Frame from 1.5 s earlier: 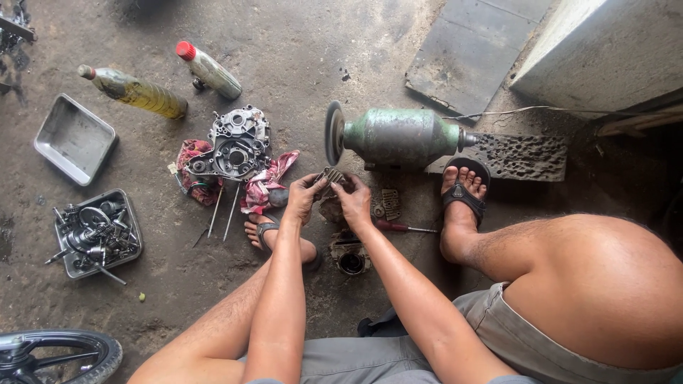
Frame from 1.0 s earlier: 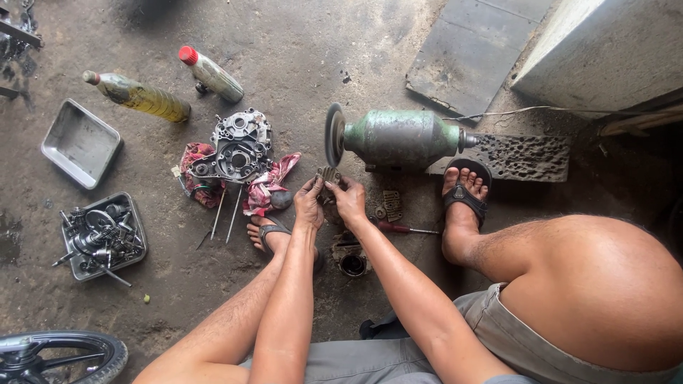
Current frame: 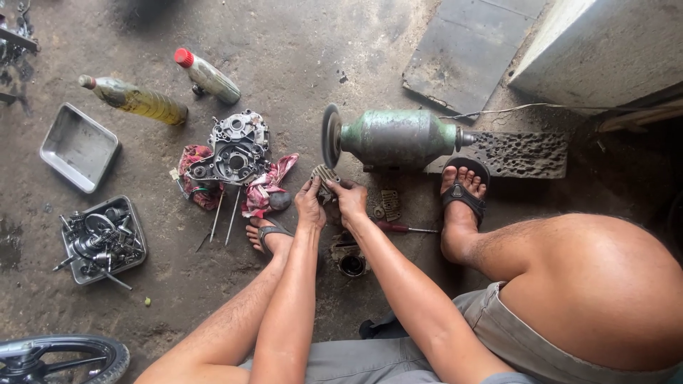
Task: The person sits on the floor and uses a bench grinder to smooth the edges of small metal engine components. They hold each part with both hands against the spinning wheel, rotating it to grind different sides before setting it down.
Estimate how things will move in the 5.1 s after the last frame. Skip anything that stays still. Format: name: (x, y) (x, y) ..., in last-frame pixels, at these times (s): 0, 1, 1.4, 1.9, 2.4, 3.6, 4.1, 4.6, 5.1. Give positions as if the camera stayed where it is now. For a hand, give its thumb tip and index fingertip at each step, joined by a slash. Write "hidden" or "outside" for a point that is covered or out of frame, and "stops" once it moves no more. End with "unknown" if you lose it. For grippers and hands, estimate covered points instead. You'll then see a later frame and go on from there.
square finned metal engine cover: (326, 177) (324, 175) (328, 175) (332, 174) (340, 170) (318, 174) (334, 179) (340, 177) (332, 176)
left hand: (319, 173)/(321, 172) (321, 167)/(324, 172) (328, 164)/(330, 167) (326, 166)/(330, 167) (327, 169)/(331, 168) (312, 179)/(316, 176) (321, 181)/(324, 177) (331, 179)/(333, 175) (334, 182)/(334, 178)
right hand: (322, 182)/(331, 179) (322, 175)/(330, 173) (327, 171)/(337, 169) (336, 166)/(341, 170) (345, 167)/(351, 172) (322, 179)/(328, 181) (337, 184)/(341, 183) (344, 177)/(345, 179) (335, 179)/(337, 179)

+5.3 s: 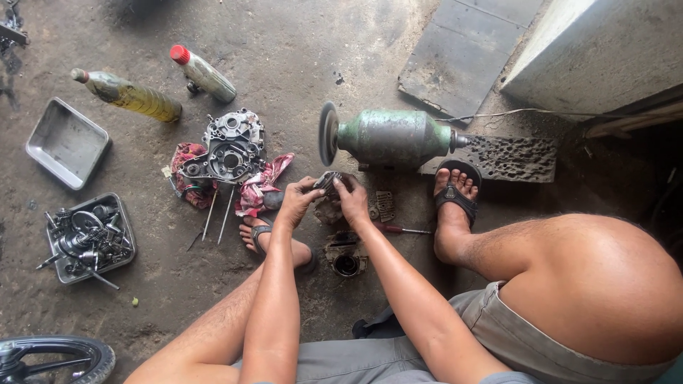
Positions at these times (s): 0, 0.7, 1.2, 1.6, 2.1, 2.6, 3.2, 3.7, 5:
left hand: (327, 192)/(328, 182) (319, 186)/(321, 183) (317, 177)/(318, 177) (321, 173)/(325, 172) (332, 174)/(336, 172) (334, 172)/(338, 174) (334, 185)/(335, 183) (329, 198)/(328, 185) (326, 179)/(326, 177)

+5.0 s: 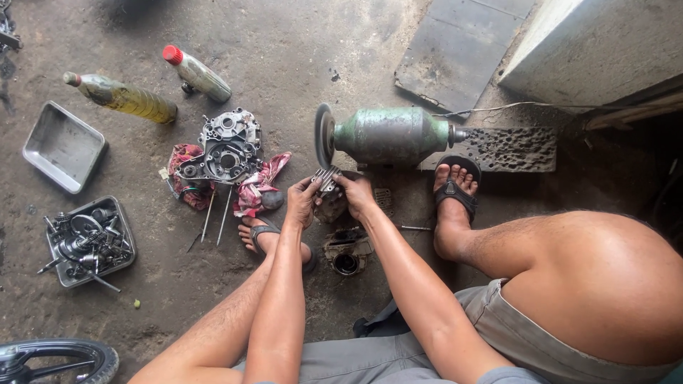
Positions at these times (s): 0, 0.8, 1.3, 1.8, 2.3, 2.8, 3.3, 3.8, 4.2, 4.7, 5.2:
left hand: (322, 178)/(322, 176) (321, 196)/(315, 184) (321, 192)/(318, 184) (329, 196)/(326, 184) (323, 197)/(320, 186) (322, 182)/(320, 178) (329, 182)/(327, 178) (311, 174)/(315, 179) (311, 171)/(314, 176) (318, 176)/(323, 176) (324, 190)/(329, 183)
right hand: (329, 177)/(332, 176) (326, 192)/(330, 178) (321, 180)/(327, 175) (334, 179)/(336, 176) (337, 188)/(338, 179) (331, 182)/(334, 180) (335, 185)/(338, 184) (315, 177)/(322, 180) (319, 172)/(326, 175) (328, 174)/(334, 178) (333, 179)/(337, 181)

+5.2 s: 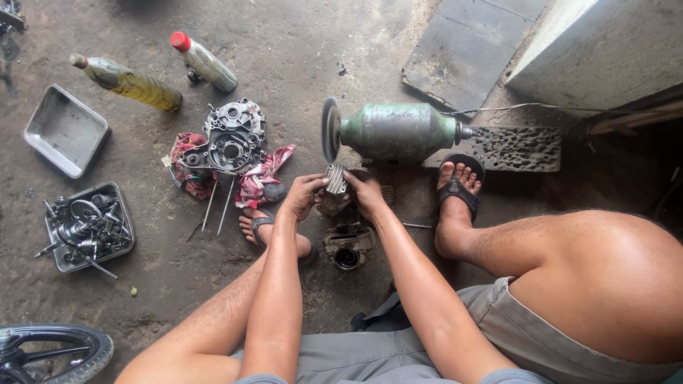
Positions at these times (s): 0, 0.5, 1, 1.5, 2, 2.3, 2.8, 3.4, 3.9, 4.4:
square finned metal engine cover: (335, 179) (338, 172) (338, 169) (345, 179) (338, 178) (331, 174) (334, 182) (333, 184) (394, 206) (421, 235)
left hand: (330, 182)/(334, 176) (345, 176)/(342, 172) (345, 171)/(342, 169) (338, 181)/(338, 175) (325, 176)/(328, 174) (315, 172)/(319, 171) (321, 183)/(321, 177) (318, 183)/(321, 182) (327, 174)/(328, 175) (317, 174)/(320, 174)
right hand: (339, 172)/(342, 174) (345, 165)/(347, 171) (345, 163)/(347, 170) (349, 184)/(354, 171) (337, 180)/(342, 172) (325, 178)/(330, 169) (345, 161)/(343, 175) (337, 192)/(343, 174) (382, 190)/(390, 191) (378, 202)/(390, 200)

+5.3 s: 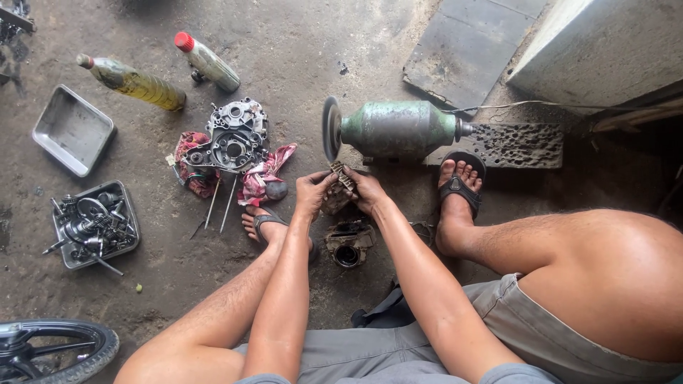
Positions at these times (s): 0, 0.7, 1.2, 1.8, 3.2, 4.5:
oblong finned metal engine cover: (341, 177) (340, 176) (335, 171) (334, 168) (323, 168) (336, 176)
left hand: (337, 173)/(333, 171) (334, 169)/(330, 168) (326, 175)/(323, 171) (325, 170)/(325, 166) (313, 165)/(316, 169) (333, 173)/(327, 170)
right hand: (342, 167)/(345, 175) (340, 164)/(339, 172) (325, 173)/(328, 170) (329, 171)/(336, 172) (325, 169)/(330, 165) (337, 165)/(335, 166)

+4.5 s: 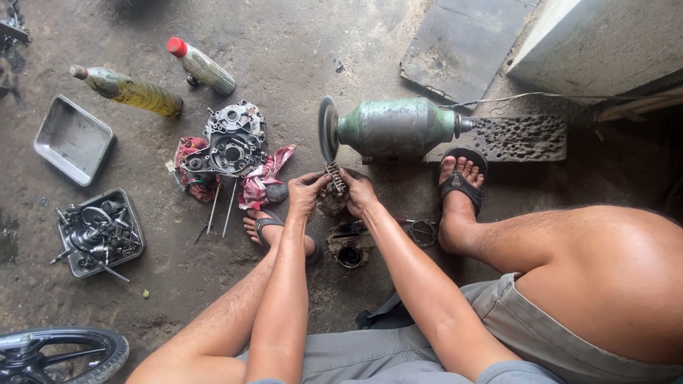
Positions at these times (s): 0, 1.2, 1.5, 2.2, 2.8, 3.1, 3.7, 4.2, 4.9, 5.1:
oblong finned metal engine cover: (335, 178) (334, 180) (336, 177) (335, 185) (340, 171) (334, 169) (339, 168) (334, 168) (332, 161) (325, 161)
left hand: (333, 175)/(327, 172) (327, 177)/(327, 178) (333, 176)/(330, 173) (323, 174)/(326, 173) (323, 170)/(324, 172) (325, 168)/(324, 168) (323, 168)/(322, 168) (318, 165)/(319, 168) (318, 159)/(320, 163) (312, 161)/(313, 164)
right hand: (336, 166)/(334, 167) (330, 174)/(336, 169) (332, 168)/(340, 165) (328, 181)/(329, 170) (336, 174)/(344, 173) (335, 167)/(342, 173) (332, 171)/(341, 168) (336, 176)/(347, 162) (335, 161)/(343, 158) (332, 161)/(340, 157)

